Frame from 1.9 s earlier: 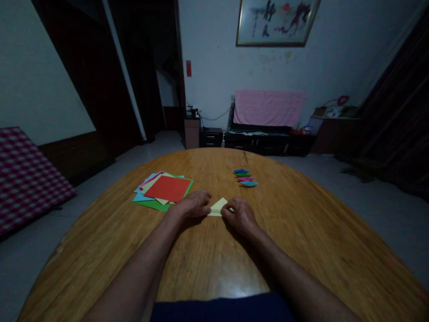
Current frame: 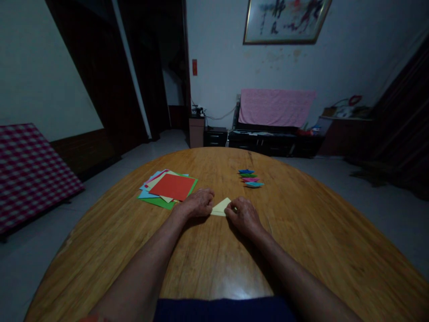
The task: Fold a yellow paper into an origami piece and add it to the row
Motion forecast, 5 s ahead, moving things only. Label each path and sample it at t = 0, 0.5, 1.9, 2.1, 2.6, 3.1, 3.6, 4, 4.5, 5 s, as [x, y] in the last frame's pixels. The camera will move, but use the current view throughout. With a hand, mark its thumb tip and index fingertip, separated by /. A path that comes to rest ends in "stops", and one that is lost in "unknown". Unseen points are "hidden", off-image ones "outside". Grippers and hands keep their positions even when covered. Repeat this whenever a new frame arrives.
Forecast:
left hand: [210, 204]/[213, 207] [209, 207]/[211, 210] [213, 201]/[217, 202] [211, 204]/[215, 205] [215, 208]/[216, 208] [212, 207]/[213, 207] [203, 203]/[206, 203] [218, 204]/[222, 205] [219, 207]/[222, 207] [224, 208]/[221, 206]
right hand: [229, 209]/[230, 210] [229, 209]/[225, 209] [222, 212]/[218, 213] [222, 212]/[218, 213] [224, 212]/[218, 213] [224, 212]/[218, 213] [224, 212]/[218, 214] [224, 212]/[218, 212] [240, 211]/[231, 206] [239, 209]/[237, 214]

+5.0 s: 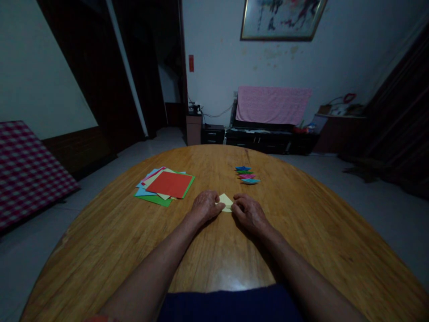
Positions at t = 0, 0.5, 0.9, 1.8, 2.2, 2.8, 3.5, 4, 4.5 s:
left hand: [221, 205]/[218, 203] [224, 205]/[219, 202] [227, 205]/[219, 202] [235, 207]/[220, 198] unknown
right hand: [235, 205]/[233, 210] [239, 203]/[238, 210] [239, 203]/[239, 210] [244, 205]/[240, 205] [249, 203]/[243, 203] [249, 203]/[242, 203] [232, 205]/[233, 204] [232, 205]/[233, 203] [228, 209]/[231, 204]

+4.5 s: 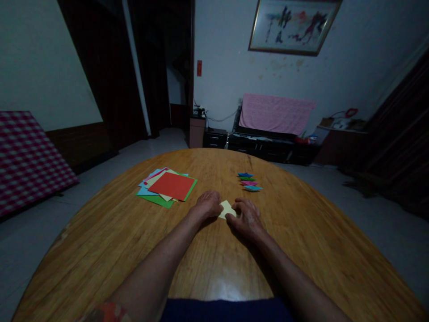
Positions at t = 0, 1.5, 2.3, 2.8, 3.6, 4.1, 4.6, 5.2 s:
folded yellow paper: [227, 209] [238, 196] [237, 198] [231, 203] [232, 207] stops
left hand: [218, 208]/[219, 205] [233, 201]/[233, 197] [231, 199]/[232, 191] [225, 204]/[225, 205] [224, 210]/[223, 214] [218, 212]/[217, 216] [220, 209]/[217, 215] [219, 209]/[215, 214]
right hand: [230, 215]/[233, 210] [241, 195]/[236, 194] [243, 199]/[239, 199] [234, 205]/[236, 207] [240, 213]/[237, 217] [241, 212]/[238, 217] [235, 211]/[233, 215] [235, 212]/[236, 216]

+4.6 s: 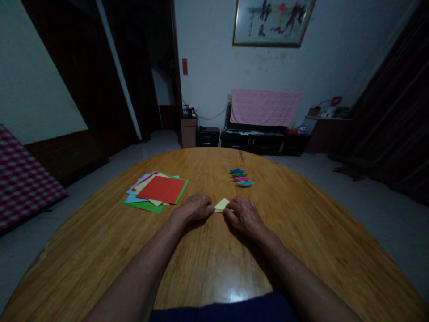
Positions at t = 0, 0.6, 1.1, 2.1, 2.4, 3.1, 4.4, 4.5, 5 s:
left hand: [212, 209]/[209, 215] [211, 208]/[208, 214] [210, 208]/[207, 214] [210, 207]/[208, 212] [211, 207]/[208, 212] [211, 207]/[208, 211] [216, 210]/[220, 212] [217, 211]/[219, 216] [222, 214]/[222, 218]
right hand: [227, 209]/[226, 213] [227, 210]/[229, 214] [229, 208]/[230, 215] [231, 206]/[233, 213] [231, 207]/[236, 214] [231, 208]/[236, 214] [231, 208]/[235, 212] stops

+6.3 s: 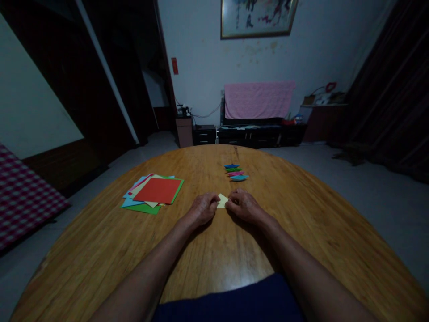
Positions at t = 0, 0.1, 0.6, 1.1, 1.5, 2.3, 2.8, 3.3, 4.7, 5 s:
right hand: [229, 202]/[232, 207] [231, 202]/[234, 209] [237, 204]/[237, 209] [239, 202]/[237, 206] [240, 206]/[239, 209] [238, 202]/[240, 209] [239, 203]/[240, 208] [239, 203]/[237, 205] [229, 203]/[230, 205] [222, 204]/[228, 204]

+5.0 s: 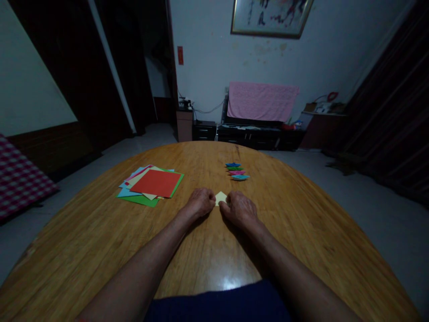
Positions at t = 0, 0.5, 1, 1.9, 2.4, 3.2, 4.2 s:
folded yellow paper: [221, 199] [221, 199] [223, 201] [222, 200] [220, 198] [225, 198] [224, 212]
left hand: [213, 201]/[215, 203] [212, 201]/[215, 203] [212, 202]/[215, 204] [211, 202]/[214, 203] [212, 205]/[210, 201] [215, 192]/[215, 191] [215, 196]/[217, 202]
right hand: [222, 203]/[228, 203] [229, 202]/[230, 204] [237, 203]/[238, 204] [230, 203]/[232, 200] [226, 206]/[230, 201] unknown

